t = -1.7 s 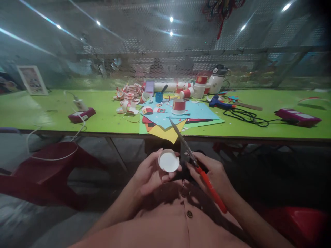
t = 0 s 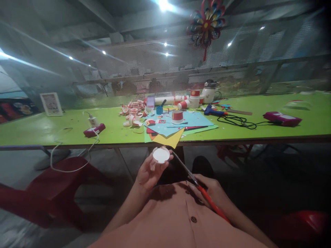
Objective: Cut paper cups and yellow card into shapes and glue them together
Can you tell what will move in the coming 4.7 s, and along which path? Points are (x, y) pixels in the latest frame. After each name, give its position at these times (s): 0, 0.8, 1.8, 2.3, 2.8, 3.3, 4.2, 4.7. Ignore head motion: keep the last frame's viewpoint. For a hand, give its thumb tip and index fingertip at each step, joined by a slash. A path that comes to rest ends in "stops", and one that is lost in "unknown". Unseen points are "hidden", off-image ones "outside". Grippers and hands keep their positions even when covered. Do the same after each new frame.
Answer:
round white paper cup base: (161, 155) (160, 153) (160, 162) stops
left hand: (155, 154)/(162, 146) (154, 152)/(161, 147) (158, 158)/(164, 152) (153, 155)/(163, 151) (154, 158)/(161, 147) (155, 160)/(159, 145) (155, 162)/(157, 143) (155, 162)/(152, 141)
right hand: (191, 184)/(187, 182) (192, 186)/(187, 182) (197, 187)/(192, 190) (196, 189)/(192, 192) (193, 197)/(195, 204) (197, 196)/(193, 204) (194, 196)/(198, 209) (194, 196)/(197, 207)

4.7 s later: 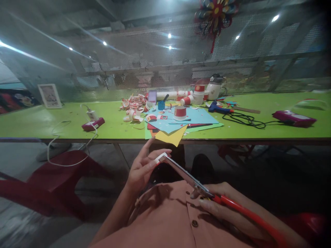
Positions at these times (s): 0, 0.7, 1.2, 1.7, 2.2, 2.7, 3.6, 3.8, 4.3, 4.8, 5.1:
left hand: (156, 161)/(153, 138) (154, 160)/(157, 142) (151, 155)/(158, 145) (157, 156)/(165, 146) (160, 161)/(169, 149) (161, 161)/(170, 150) (162, 162)/(170, 152) (162, 162)/(170, 153) (162, 162)/(171, 153) (163, 161)/(172, 154) (162, 159)/(170, 151)
right hand: (198, 201)/(201, 212) (199, 204)/(194, 205) (198, 202)/(194, 203) (195, 200)/(191, 201) (196, 198)/(192, 202) (197, 200)/(189, 199) (198, 200)/(194, 205) (199, 198)/(193, 204) (197, 196)/(198, 210) (200, 196)/(197, 203) (197, 201)/(189, 201)

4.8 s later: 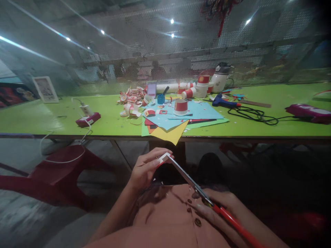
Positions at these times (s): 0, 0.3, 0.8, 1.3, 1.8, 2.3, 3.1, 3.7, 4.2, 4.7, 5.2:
scissors with red and yellow handles: (202, 194) (200, 200) (210, 182) (211, 183) (212, 182) (205, 162) (204, 164) (206, 158) (200, 146) (205, 148) (217, 156)
round white paper cup base: (164, 158) (164, 157) (161, 158) (159, 156) (150, 152) (162, 143) (164, 144) (167, 147) (175, 157) (186, 162) (182, 154)
left hand: (160, 162)/(170, 154) (159, 159)/(168, 150) (155, 155)/(164, 149) (151, 145)/(165, 145) (144, 145)/(154, 143) (155, 136)/(163, 135) (158, 138)/(169, 135) (160, 137)/(174, 139) (167, 141)/(184, 145) (183, 159)/(194, 154) (188, 165)/(185, 141)
right hand: (199, 204)/(195, 210) (196, 210)/(186, 208) (207, 193)/(198, 182) (202, 190)/(197, 184) (204, 187)/(200, 179) (195, 169)/(192, 164) (195, 169)/(191, 164) (199, 165)/(195, 159) (191, 154)/(186, 145) (195, 159)/(191, 143) (206, 161)/(202, 151)

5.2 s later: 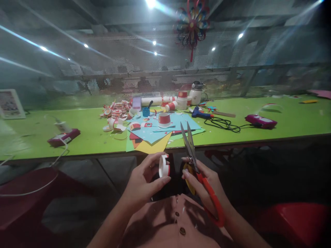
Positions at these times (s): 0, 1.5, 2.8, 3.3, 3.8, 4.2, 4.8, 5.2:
scissors with red and yellow handles: (195, 165) (190, 198) hidden hidden (195, 177) (200, 132) (184, 123) (185, 123)
round white paper cup base: (164, 167) (147, 164) (140, 150) (142, 150) (143, 151) (137, 156) (108, 141) (117, 135)
left hand: (170, 177)/(167, 154) (150, 174)/(149, 154) (133, 148)/(140, 144) (148, 155)/(140, 139) (148, 155)/(145, 145) (132, 157)/(137, 148) (106, 138)/(112, 135) unknown
right hand: (186, 171)/(183, 161) (183, 205)/(180, 196) unknown

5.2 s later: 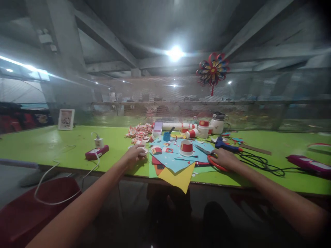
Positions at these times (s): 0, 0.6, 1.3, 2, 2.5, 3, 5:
round white paper cup base: (142, 158) (148, 153) (146, 153) (147, 154) (145, 157) stops
red and white paper cup wall: (187, 147) (187, 147) (187, 147) (187, 147) (187, 147) (187, 147) (178, 141)
right hand: (211, 158)/(212, 155) (212, 155)/(213, 151) (211, 154)/(212, 151) (217, 151)/(219, 150) (218, 149)/(219, 150) (210, 145)/(209, 148) (177, 148)/(177, 138)

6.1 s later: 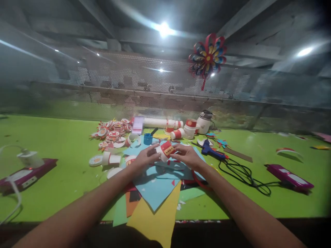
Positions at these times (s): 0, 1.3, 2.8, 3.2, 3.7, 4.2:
red and white paper cup wall: (165, 150) (167, 155) (166, 164) (166, 164) (169, 161) (170, 162)
left hand: (162, 153)/(162, 144) (164, 163)/(168, 160) (161, 154)/(158, 163) (162, 153)/(162, 163) (160, 151)/(164, 160) (167, 170)/(169, 168)
right hand: (171, 155)/(169, 154) (170, 159)/(165, 155) (171, 156)/(169, 160) (172, 156)/(169, 157) (175, 153)/(173, 156) (174, 153)/(174, 158)

